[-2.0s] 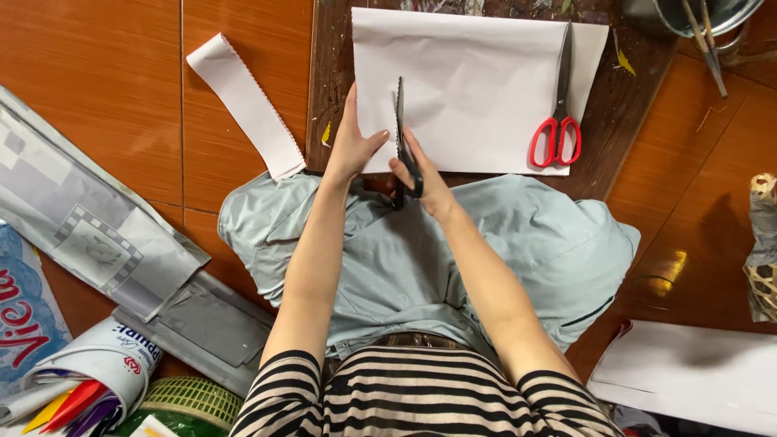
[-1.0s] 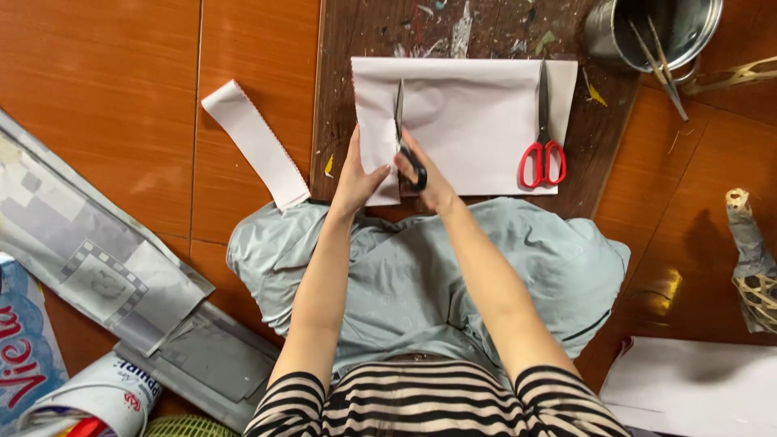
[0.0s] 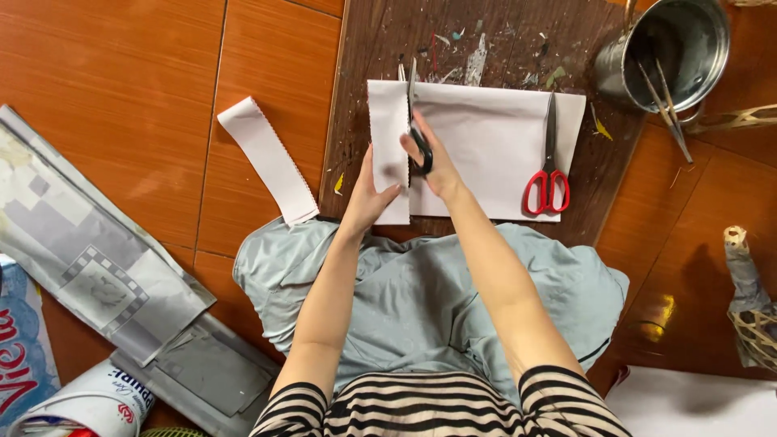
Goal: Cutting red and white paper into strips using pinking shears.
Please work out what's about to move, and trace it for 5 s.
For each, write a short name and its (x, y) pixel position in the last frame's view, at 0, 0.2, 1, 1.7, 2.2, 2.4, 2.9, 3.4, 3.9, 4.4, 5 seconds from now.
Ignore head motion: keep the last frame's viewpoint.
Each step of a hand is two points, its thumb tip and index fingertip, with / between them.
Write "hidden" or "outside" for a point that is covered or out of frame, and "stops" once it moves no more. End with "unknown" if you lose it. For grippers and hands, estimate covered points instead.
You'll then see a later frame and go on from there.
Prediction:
black-handled pinking shears: (414, 124) (409, 126) (403, 131) (462, 257) (454, 264) (446, 265) (432, 257) (425, 259) (423, 262) (420, 245) (419, 215)
folded white and red paper sheet: (476, 152) (480, 150) (483, 167) (483, 167) (483, 179) (484, 173) (481, 180) (479, 182) (478, 184) (477, 179) (474, 174)
zigzag-edged white paper strip: hidden hidden (379, 146) (263, 162) stops
left hand: (399, 185)/(374, 139) (397, 185)/(376, 139) (394, 199)/(373, 149) (307, 190)/(271, 173) (409, 208)/(398, 200) (414, 208)/(400, 194) (414, 210)/(405, 186) (415, 209)/(398, 178) (411, 210)/(395, 170) (411, 209)/(394, 169) (406, 207)/(391, 165)
right hand: (402, 140)/(411, 112) (390, 141)/(410, 107) (382, 141)/(396, 103) (450, 269)/(461, 235) (444, 276)/(452, 242) (445, 288)/(443, 250) (429, 272)/(429, 236) (412, 274)/(427, 238) (417, 277)/(424, 240) (407, 255)/(421, 222) (408, 225)/(420, 193)

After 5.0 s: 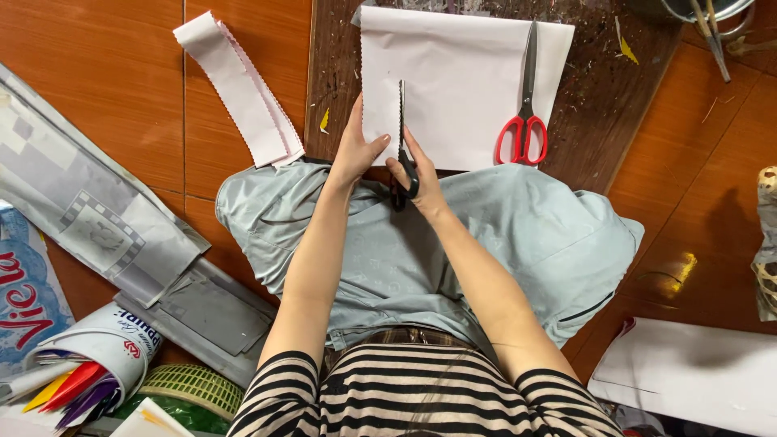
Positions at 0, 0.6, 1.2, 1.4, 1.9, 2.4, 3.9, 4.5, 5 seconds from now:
black-handled pinking shears: (402, 149) (405, 113) (411, 61) (403, 62) (405, 48) (421, 128) (452, 165) (448, 188) (427, 183)
folded white and red paper sheet: (461, 90) (454, 87) (459, 64) (461, 62) (479, 70) (479, 70) (440, 71) (450, 63) (459, 83)
zigzag-edged white paper strip: hidden hidden hidden hidden (382, 81) (245, 58) (260, 69) stops
left hand: (387, 139)/(369, 88) (384, 141)/(369, 89) (390, 133)/(367, 80) (389, 134)/(364, 85) (390, 137)/(365, 82) (277, 101)/(221, 63) (397, 111)/(395, 96) (402, 115)/(400, 99) (414, 138)/(403, 114)
right hand: (388, 160)/(404, 125) (390, 121)/(402, 88) (397, 84)/(411, 52) (384, 85)/(409, 47) (386, 66)/(412, 26) (410, 143)/(420, 104) (444, 173)/(454, 146) (448, 199)/(455, 160) (425, 193)/(424, 164)

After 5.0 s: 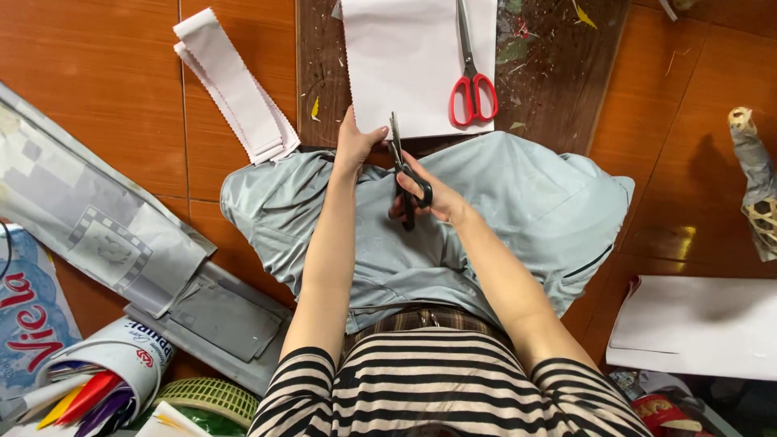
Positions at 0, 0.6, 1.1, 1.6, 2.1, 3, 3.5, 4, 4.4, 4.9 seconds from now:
black-handled pinking shears: (402, 169) (397, 161) (391, 145) (392, 129) (388, 109) (396, 50) (397, 29) (390, 51) (443, 117) (436, 127)
red-handled scissors: (470, 72) (470, 72) (470, 72) (470, 72) (470, 72) (470, 72) (470, 72) (470, 72) (470, 72) (472, 103)
folded white and red paper sheet: (420, 66) (417, 60) (417, 59) (422, 63) (426, 63) (431, 56) (440, 65) (440, 65) (440, 65) (428, 84)
zigzag-edged white paper strip: hidden hidden hidden hidden hidden hidden (372, 58) (314, 61) (223, 119) (223, 137)
left hand: (387, 129)/(374, 107) (384, 124)/(373, 102) (382, 123)/(371, 98) (380, 118)/(361, 85) (375, 120)/(352, 69) (381, 116)/(356, 63) (381, 116)/(353, 64) (334, 100)/(289, 50) (282, 121)/(240, 105) (397, 128)/(382, 120)
right hand: (400, 176)/(399, 152) (388, 170)/(394, 139) (383, 150)/(388, 121) (375, 132)/(386, 100) (372, 118)/(389, 85) (383, 69)/(393, 43) (380, 44)/(393, 19) (374, 65)/(392, 26) (422, 122)/(440, 88) (419, 138)/(449, 103)

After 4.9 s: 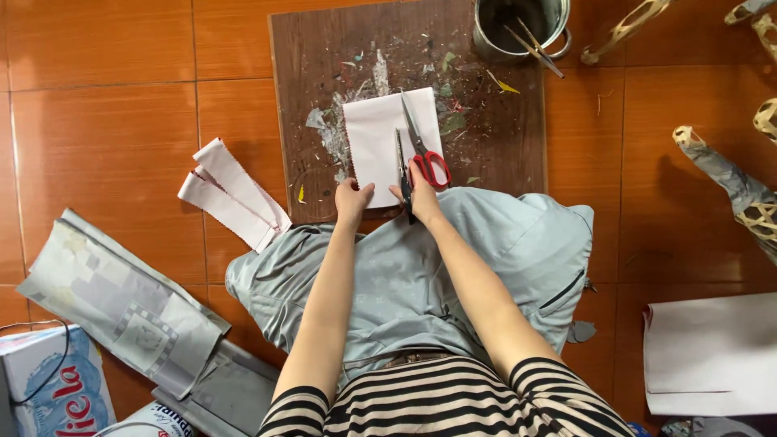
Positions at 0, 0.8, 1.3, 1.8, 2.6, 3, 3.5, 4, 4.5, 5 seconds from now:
black-handled pinking shears: (403, 177) (400, 233) (376, 228) (371, 233) (370, 211) (365, 212) (363, 206) (366, 194) (363, 175) (361, 148)
red-handled scissors: (421, 151) (503, 125) stops
folded white and red paper sheet: (393, 146) (354, 147) (366, 148) (368, 154) (374, 164) (373, 165) (371, 163) (373, 163) (374, 155) (376, 143)
left hand: (373, 184)/(362, 180) (350, 194)/(334, 180) (361, 198)/(345, 178) (361, 204)/(348, 183) (357, 199)/(331, 165) (355, 200)/(330, 165) (353, 199)/(329, 167) (356, 199)/(331, 165) (349, 194)/(330, 156) (353, 187)/(329, 152)
right hand: (389, 187)/(411, 156) (398, 247)/(403, 210) (368, 238)/(375, 215) (360, 242)/(368, 218) (359, 220)/(370, 200) (356, 214)/(366, 194) (351, 210)/(362, 187) (351, 198)/(362, 174) (350, 184)/(364, 155) (348, 162)/(362, 133)

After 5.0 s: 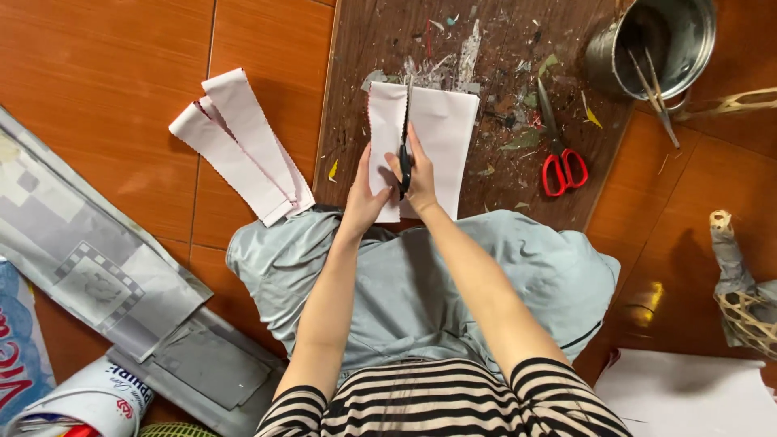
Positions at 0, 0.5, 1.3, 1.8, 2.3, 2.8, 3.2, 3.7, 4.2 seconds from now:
black-handled pinking shears: (404, 143) (403, 132) (435, 211) (441, 215) (420, 278) (407, 261) (410, 249) (410, 238) (410, 220)
folded white and red paper sheet: (425, 146) (438, 149) (423, 175) (421, 175) (383, 147) (395, 156) (404, 165) (406, 179) (408, 185)
zigzag-edged white paper strip: hidden (382, 150) (233, 188) stops
left hand: (388, 192)/(370, 144) (389, 191)/(368, 145) (365, 202)/(355, 185) (407, 224)/(396, 205) (389, 203)/(373, 185) (397, 212)/(383, 192) (400, 219)/(387, 195) (395, 222)/(376, 181) (397, 227)/(379, 186)
right hand: (386, 157)/(408, 124) (385, 147)/(409, 114) (420, 221)/(441, 190) (431, 226)/(458, 193) (420, 294)/(424, 255) (394, 276)/(406, 237) (398, 259)/(404, 226) (401, 249)/(404, 220) (413, 225)/(401, 216)

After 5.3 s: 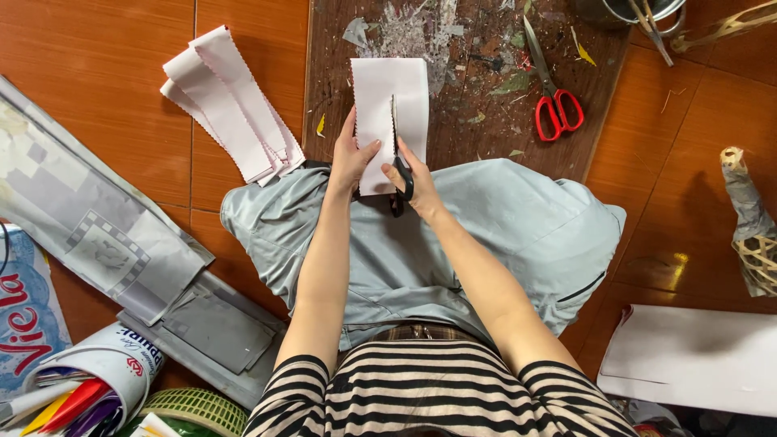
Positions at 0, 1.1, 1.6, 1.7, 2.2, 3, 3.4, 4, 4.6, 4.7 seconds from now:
black-handled pinking shears: (397, 158) (396, 135) (393, 110) (395, 100) (387, 91) (542, 87) (542, 99) hidden hidden hidden
folded white and red paper sheet: (391, 124) (396, 115) (398, 105) (410, 106) (408, 104) (408, 104) (408, 100) (417, 95) (266, 121) (261, 110)
zigzag-edged white paper strip: hidden hidden hidden hidden (366, 113) (214, 124) (235, 126) (251, 98) hidden hidden
left hand: (380, 143)/(361, 104) (382, 143)/(362, 104) (375, 138)/(354, 92) (374, 138)/(355, 92) (372, 137)/(348, 93) (226, 133)/(180, 123) (247, 127)/(213, 139) (247, 113)/(237, 121) (252, 137)/(248, 141) (259, 139)/(247, 143)
right hand: (382, 167)/(396, 136) (379, 144)/(395, 107) (378, 128)/(397, 93) (382, 116)/(396, 84) (374, 112)/(394, 73) (530, 127)/(545, 77) (402, 114)/(428, 87) (405, 115)/(413, 92) (277, 137)/(258, 87) (284, 120)/(280, 72)

